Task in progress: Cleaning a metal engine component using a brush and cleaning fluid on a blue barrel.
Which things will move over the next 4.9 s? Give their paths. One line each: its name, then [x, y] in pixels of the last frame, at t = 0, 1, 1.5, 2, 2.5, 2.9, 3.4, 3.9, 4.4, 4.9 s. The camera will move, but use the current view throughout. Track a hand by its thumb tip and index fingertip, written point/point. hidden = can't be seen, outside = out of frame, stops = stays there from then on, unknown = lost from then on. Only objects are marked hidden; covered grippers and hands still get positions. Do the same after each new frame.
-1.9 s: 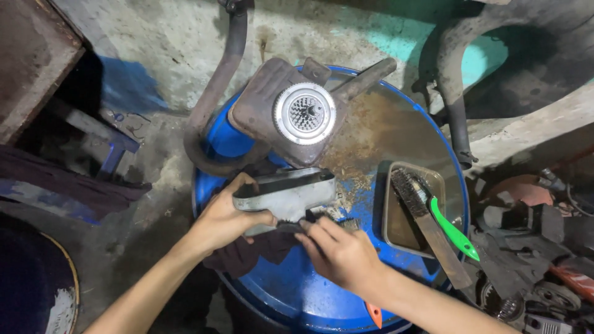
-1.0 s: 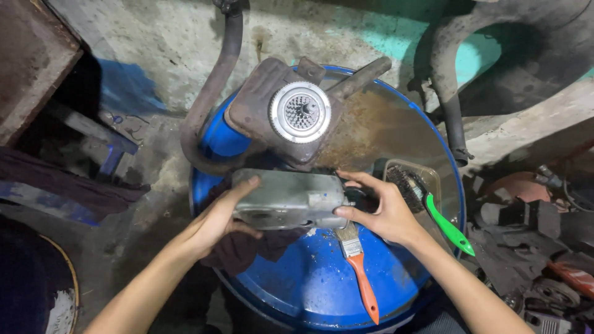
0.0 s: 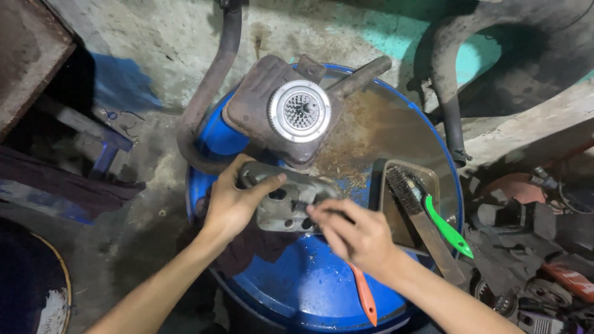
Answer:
small black scrubbing brush: [332, 212] [331, 218] [339, 218] [336, 204] [420, 211] [410, 209] [311, 224] [309, 225] [312, 226] [323, 231]
left hand: [281, 176]/[265, 177] [282, 175]/[265, 178] [280, 178]/[265, 178] [282, 175]/[266, 181] [280, 171]/[260, 173] [286, 171]/[261, 168] [284, 176]/[269, 165] [284, 175]/[269, 172] [284, 174]/[265, 168] [286, 177]/[270, 170]
right hand: [321, 218]/[314, 220] [323, 222]/[316, 225] [326, 220]/[321, 227] [327, 213]/[321, 215] [418, 221]/[416, 218] [408, 218]/[404, 209] [296, 232]/[285, 222] [297, 231]/[289, 222] [298, 233]/[294, 223] [307, 239]/[302, 229]

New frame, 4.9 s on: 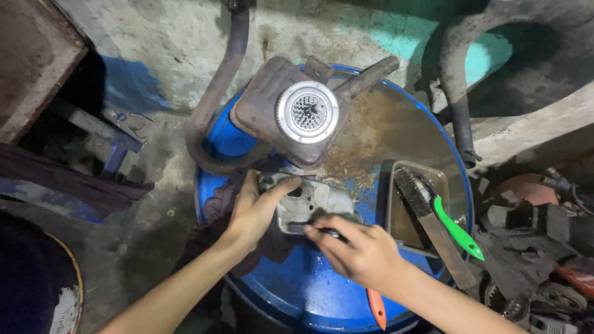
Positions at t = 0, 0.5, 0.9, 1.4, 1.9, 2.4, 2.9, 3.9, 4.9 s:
small black scrubbing brush: [331, 232] [335, 227] [326, 226] [339, 228] [363, 236] [334, 242] [365, 232] [341, 235] [333, 240]
left hand: [294, 179]/[278, 171] [290, 177]/[275, 168] [284, 175]/[267, 168] [286, 173]/[275, 170] [307, 183]/[282, 177] [320, 180]/[287, 178] [317, 184]/[286, 180] [318, 189]/[284, 185] [316, 192]/[282, 186]
right hand: [316, 240]/[311, 230] [319, 238]/[322, 236] [311, 238]/[306, 229] [321, 238]/[316, 227] [352, 243]/[331, 229] [337, 254]/[346, 260] [357, 241]/[335, 217] [333, 242]/[340, 247] [325, 243]/[337, 255]

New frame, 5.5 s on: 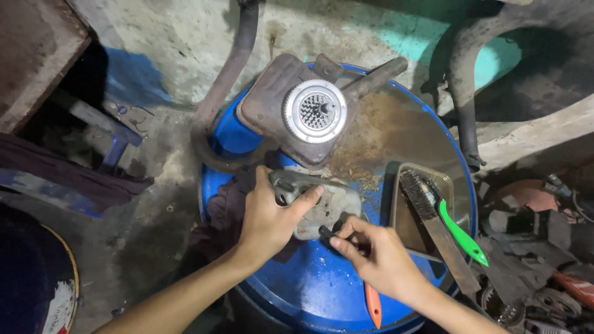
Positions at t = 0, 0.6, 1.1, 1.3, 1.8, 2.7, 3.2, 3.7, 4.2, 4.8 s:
small black scrubbing brush: [340, 239] [373, 213] [363, 205] [374, 224] [382, 206] [387, 211] [381, 220] [354, 225] [411, 240] [420, 260]
left hand: [320, 189]/[286, 182] [310, 180]/[282, 177] [304, 176]/[275, 172] [303, 174]/[264, 166] [304, 178]/[273, 170] [299, 179]/[272, 185] [308, 241]/[305, 171] [300, 239]/[302, 179] [296, 240]/[298, 176] [296, 241]/[298, 176]
right hand: [330, 242]/[342, 251] [366, 219]/[378, 217] [351, 214]/[357, 217] [330, 233]/[333, 236] [340, 217]/[338, 213] [379, 212]/[378, 206] [374, 222]/[372, 217] [330, 226]/[329, 223] [421, 236]/[420, 239] [373, 274]/[366, 284]

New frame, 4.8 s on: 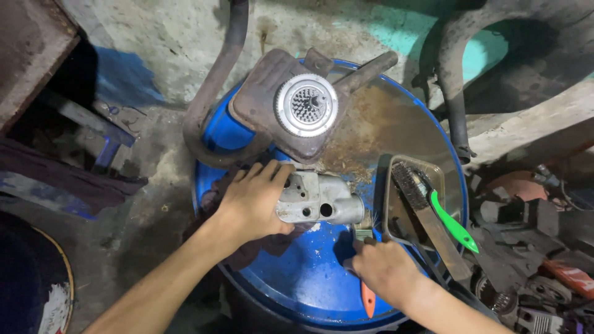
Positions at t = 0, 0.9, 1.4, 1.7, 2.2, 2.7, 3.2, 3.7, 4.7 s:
orange-handled paintbrush: [365, 274] [425, 175] [343, 213] [302, 207] [293, 244] [266, 244] [280, 242] [301, 187] [288, 204]
right hand: [367, 264]/[361, 274] [423, 187]/[430, 178] [359, 223]/[365, 216] [357, 228]/[358, 222] [320, 271]/[335, 275] [315, 261]/[307, 255] [298, 254]/[306, 247] [318, 200]/[331, 187] [307, 216]/[306, 212]

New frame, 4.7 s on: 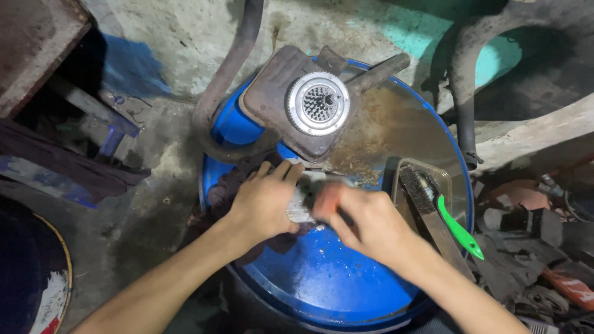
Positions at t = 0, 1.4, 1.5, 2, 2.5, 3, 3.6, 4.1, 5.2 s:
orange-handled paintbrush: [327, 201] [349, 200] [347, 201] [366, 186] [327, 240] [339, 229] [361, 211] [349, 195] [403, 181]
left hand: [293, 230]/[300, 172] [295, 228]/[301, 167] [296, 229]/[300, 166] [291, 229]/[299, 168] [299, 228]/[299, 164] [289, 231]/[298, 164] [279, 226]/[297, 166] [284, 221]/[296, 162] [275, 183]/[289, 167]
right hand: [319, 214]/[318, 211] [324, 211]/[333, 201] [328, 210]/[334, 198] [346, 192]/[356, 183] [311, 241]/[307, 232] [327, 233]/[326, 217] [340, 214]/[343, 214] [333, 195]/[335, 193] [382, 185]/[389, 182]

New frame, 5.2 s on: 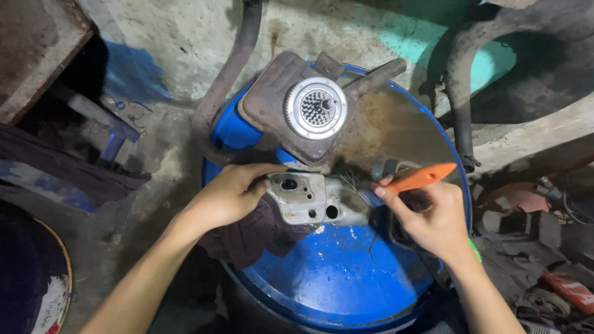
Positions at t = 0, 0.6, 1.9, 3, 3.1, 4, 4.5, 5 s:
grey metal engine housing: [314, 199] [319, 197] [318, 199] [317, 197] [317, 196] [340, 200] [340, 210] [345, 190]
orange-handled paintbrush: [398, 186] [422, 191] [382, 163] [430, 187] [432, 188] [483, 192] [406, 253] [386, 222]
left hand: [272, 188]/[286, 172] [298, 208]/[301, 177] [305, 226]/[314, 230] [300, 225]/[309, 225] [304, 223]/[309, 224] [327, 212]/[318, 201] [323, 191]/[327, 207] [331, 196]/[332, 186]
right hand: [378, 189]/[384, 186] [409, 203]/[413, 197] [364, 163]/[366, 160] [420, 191]/[426, 197] [420, 191]/[426, 199] [477, 183]/[476, 186] [385, 254]/[386, 242] [374, 228]/[371, 219]

